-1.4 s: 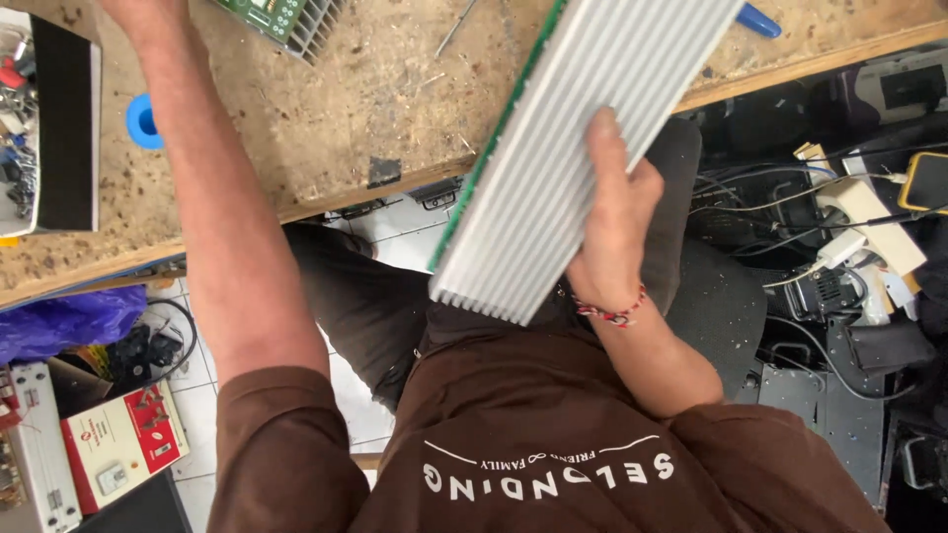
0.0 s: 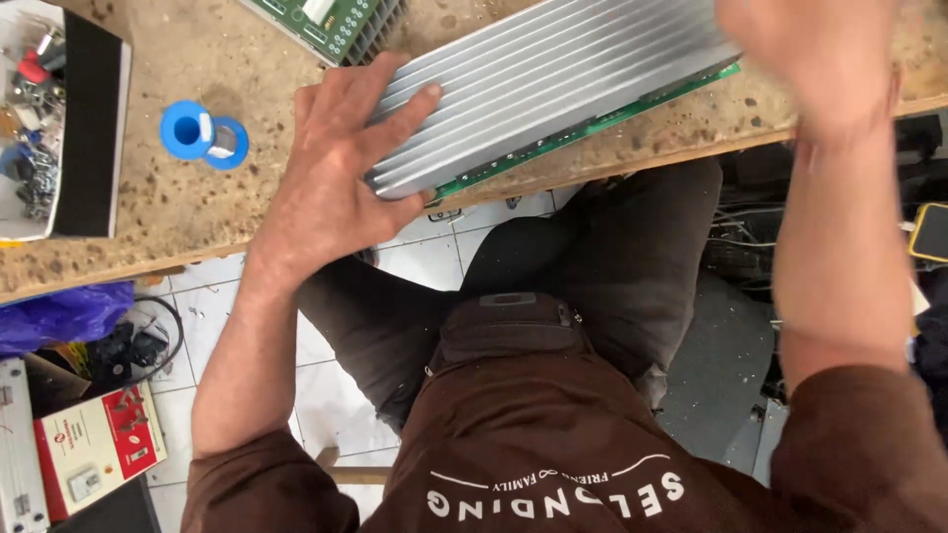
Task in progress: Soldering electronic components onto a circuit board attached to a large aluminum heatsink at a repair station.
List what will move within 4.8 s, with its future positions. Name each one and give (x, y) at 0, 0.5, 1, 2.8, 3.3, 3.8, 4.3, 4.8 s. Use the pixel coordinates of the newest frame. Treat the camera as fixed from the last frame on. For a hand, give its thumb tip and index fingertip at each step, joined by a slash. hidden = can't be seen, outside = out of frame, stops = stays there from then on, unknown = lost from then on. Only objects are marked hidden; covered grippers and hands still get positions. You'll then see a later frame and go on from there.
large aluminum heatsink with green circuit board: (555, 92) (561, 82) (545, 88) (570, 70) stops
blue solder wire spool: (203, 136) (203, 136) (203, 136) (203, 136) (203, 136) (190, 132) (558, 300) (615, 270)
orange-handled soldering iron: hidden hidden hidden hidden hidden (858, 178) (788, 138) (754, 202)
yellow-handled screwdriver: hidden hidden (708, 119) (708, 76) stops
left hand: (429, 192)/(437, 88) (414, 179)/(432, 66) (412, 174)/(422, 68) (630, 228)/(636, 228) (643, 308)/(659, 308) (203, 111)/(144, 86) (586, 272)/(586, 264) (660, 274)/(635, 219)

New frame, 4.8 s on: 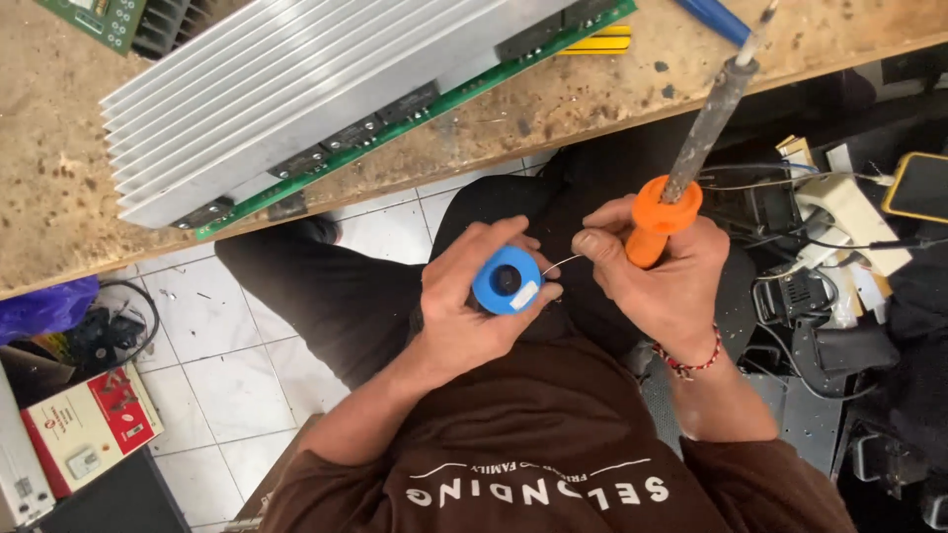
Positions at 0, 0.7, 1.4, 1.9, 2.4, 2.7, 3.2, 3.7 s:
blue solder wire spool: (508, 283) (504, 163) (523, 148) stops
orange-handled soldering iron: (674, 190) (778, 141) (758, 124) (741, 122) (753, 120) (780, 81) (774, 94) (780, 91)
left hand: (559, 285)/(524, 224) (526, 142)/(490, 88) (545, 126)/(500, 77) (553, 133)/(504, 78) (554, 132)/(504, 78) (551, 130)/(504, 76) stops
right hand: (578, 230)/(591, 226) (814, 203)/(851, 116) (800, 182)/(825, 96) (787, 170)/(809, 97) (794, 180)/(824, 86) (834, 111)/(840, 46) (829, 170)/(841, 81) (829, 162)/(854, 74)

